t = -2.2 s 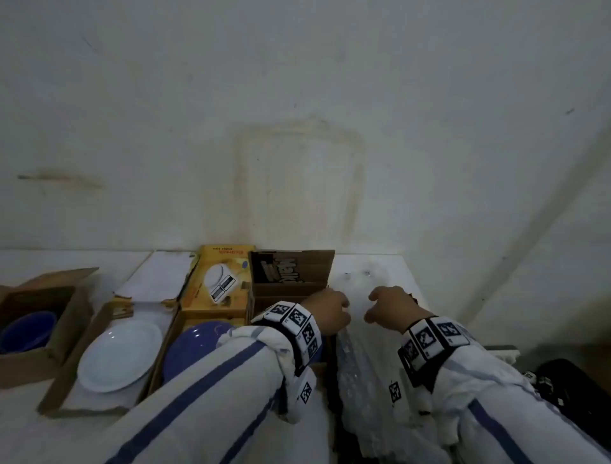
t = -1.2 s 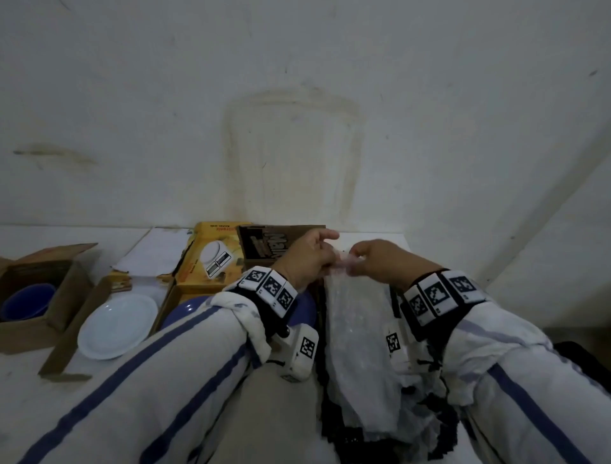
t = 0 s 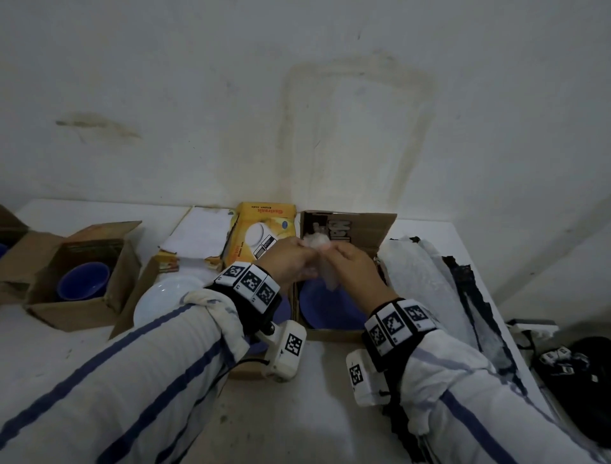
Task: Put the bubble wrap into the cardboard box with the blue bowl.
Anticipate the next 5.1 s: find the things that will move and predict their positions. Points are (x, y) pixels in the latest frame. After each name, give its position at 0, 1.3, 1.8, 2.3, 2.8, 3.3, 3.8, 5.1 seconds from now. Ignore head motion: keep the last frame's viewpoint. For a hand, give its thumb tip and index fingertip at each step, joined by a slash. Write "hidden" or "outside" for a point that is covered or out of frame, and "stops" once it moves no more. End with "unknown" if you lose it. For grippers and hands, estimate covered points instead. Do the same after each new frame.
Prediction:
clear bubble wrap piece: (322, 256) (302, 270) (305, 277) (307, 273) stops
clear bubble wrap piece: (425, 287) (425, 287) (425, 287) (425, 287) (415, 334) (421, 336) (411, 318) (350, 258)
left hand: (322, 257)/(319, 251) (292, 262)/(307, 238) (293, 262)/(312, 236) (292, 258)/(311, 237) (369, 274)/(374, 273) (425, 294)/(412, 295) (388, 256)/(372, 216) (301, 306)/(306, 265)
right hand: (321, 243)/(315, 250) (309, 277)/(304, 276) (313, 283)/(306, 278) (319, 274)/(309, 271) (412, 300)/(415, 283) (415, 267)/(423, 267) (409, 260)/(388, 250) (351, 273)/(352, 264)

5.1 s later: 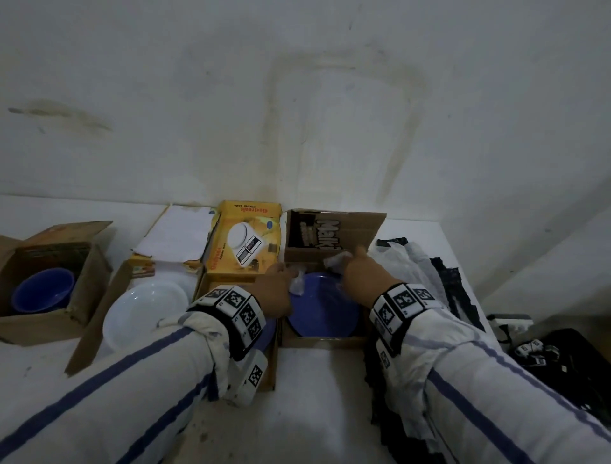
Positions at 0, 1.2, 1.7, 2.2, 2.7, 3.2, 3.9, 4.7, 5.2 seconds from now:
clear bubble wrap piece: (338, 261) hidden (344, 279) stops
clear bubble wrap piece: (411, 271) (411, 271) (411, 271) (398, 336) (386, 335) (394, 329) (367, 254) (310, 287) (308, 308)
left hand: (287, 312)/(293, 269) (294, 314)/(299, 289) (292, 311)/(298, 274) (395, 317)/(387, 303) (390, 282)/(386, 261) (385, 323)/(381, 288) (369, 260)/(360, 238) (302, 294)/(299, 269) (300, 313)/(306, 308)
right hand: (340, 278)/(340, 267) (338, 286)/(341, 286) (348, 266)/(349, 271) (417, 303)/(414, 280) (401, 297)/(397, 267) (425, 276)/(410, 272) (386, 229)/(373, 211) (323, 261)/(321, 257) (307, 293)/(305, 296)

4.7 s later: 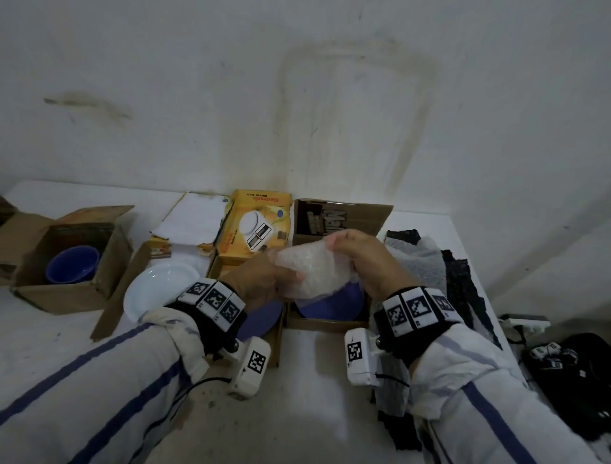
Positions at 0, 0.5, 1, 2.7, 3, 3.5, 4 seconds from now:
clear bubble wrap piece: (313, 269) (312, 289) (295, 309) (300, 312) stops
clear bubble wrap piece: (418, 270) (418, 270) (418, 270) (418, 270) (427, 316) (440, 301) (399, 262)
left hand: (305, 275)/(305, 253) (304, 294)/(309, 289) (285, 302)/(288, 302) (324, 289)/(326, 291) (390, 305)/(378, 310) (385, 259)/(380, 239) (357, 257)/(342, 207)
right hand: (327, 244)/(325, 240) (311, 275)/(309, 278) (296, 304)/(296, 302) (346, 269)/(341, 272) (401, 280)/(399, 291) (403, 262)/(393, 263) (365, 240)/(358, 233)

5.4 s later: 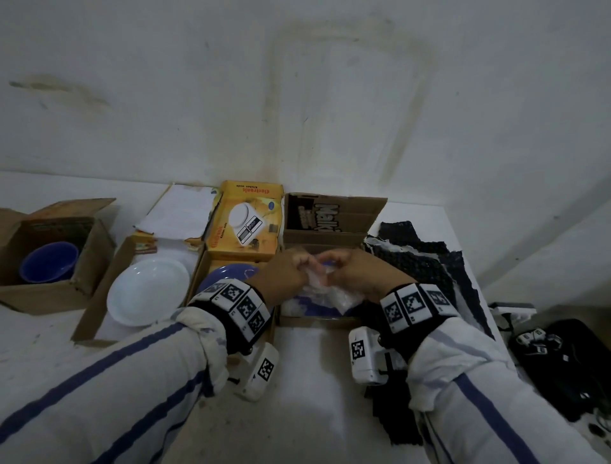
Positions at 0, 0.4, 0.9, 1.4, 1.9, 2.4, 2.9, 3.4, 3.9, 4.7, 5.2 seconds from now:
clear bubble wrap piece: (327, 289) (339, 307) (343, 309) (341, 309) (340, 308) (339, 308) (346, 308) (353, 307) hidden hidden hidden
black bubble wrap sheet: (420, 273) (420, 273) (420, 273) (420, 273) (420, 273) (420, 273) (420, 273) (410, 303) (425, 308) (321, 287) (317, 274)
left hand: (310, 277)/(323, 271) (283, 296)/(285, 281) (282, 293)/(286, 274) (284, 286)/(288, 273) (284, 285)/(288, 272) (283, 289)/(286, 273) (283, 290)/(286, 272) (359, 290)/(365, 284) (388, 284)/(381, 284) (291, 284)/(309, 249) (289, 269)/(304, 247)
right hand: (320, 282)/(310, 263) (338, 302)/(346, 299) (342, 297)/(340, 286) (339, 307)/(341, 299) (342, 305)/(344, 302) (342, 307)/(350, 303) (345, 317)/(351, 318) (400, 260)/(388, 268) (401, 277)/(390, 272) (334, 274)/(331, 247) (344, 260)/(337, 255)

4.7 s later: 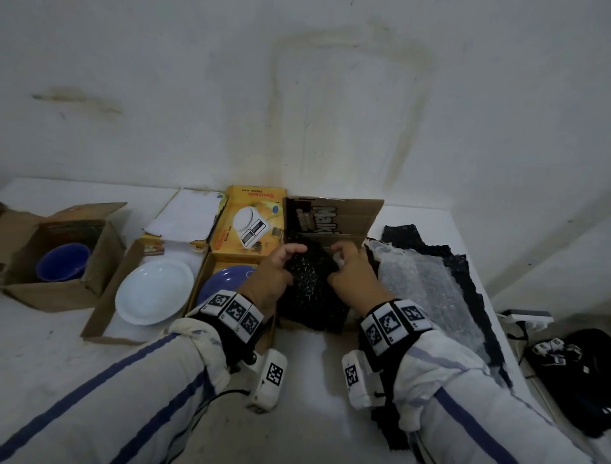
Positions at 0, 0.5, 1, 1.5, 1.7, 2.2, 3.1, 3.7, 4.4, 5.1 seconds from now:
black bubble wrap sheet: (311, 287) (312, 277) (308, 277) (309, 276) (311, 273) (315, 257) stops
clear bubble wrap sheet: (425, 292) (425, 292) (425, 292) (425, 292) (425, 292) (404, 310) (362, 278) (405, 305) (392, 290) (320, 259)
left hand: (289, 285)/(307, 251) (288, 271)/(304, 250) (303, 288)/(299, 264) (305, 300)/(301, 266) (309, 294)/(307, 272) (375, 293)/(365, 305) (344, 250)/(344, 250) (376, 306)/(374, 289) (352, 243)/(373, 270) (306, 264)/(291, 252)
right hand: (332, 277)/(330, 249) (344, 263)/(336, 257) (323, 282)/(330, 266) (323, 301)/(324, 272) (319, 288)/(323, 276) (401, 270)/(392, 270) (384, 244)/(395, 215) (434, 257)/(434, 260) (411, 246)/(408, 240) (345, 250)/(356, 231)

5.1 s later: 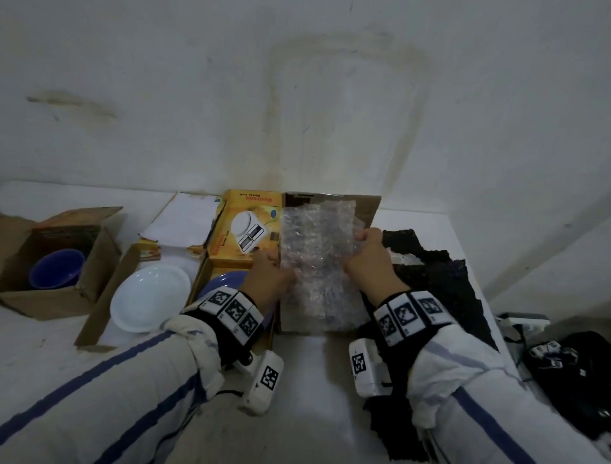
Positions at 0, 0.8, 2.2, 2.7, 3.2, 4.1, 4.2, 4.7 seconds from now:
clear bubble wrap sheet: (320, 266) (318, 279) (318, 291) (314, 291) (315, 294) (320, 294) stops
left hand: (305, 271)/(290, 258) (297, 290)/(295, 274) (301, 288)/(307, 272) (306, 314)/(300, 298) (301, 311)/(301, 303) (301, 308)/(301, 285) (302, 309)/(308, 277) (301, 305)/(305, 294)
right hand: (344, 256)/(356, 237) (335, 243)/(338, 239) (332, 270)/(331, 259) (329, 312)/(327, 300) (331, 301)/(332, 293) (345, 297)/(341, 297) (352, 297)/(347, 290) (367, 264)/(360, 272)

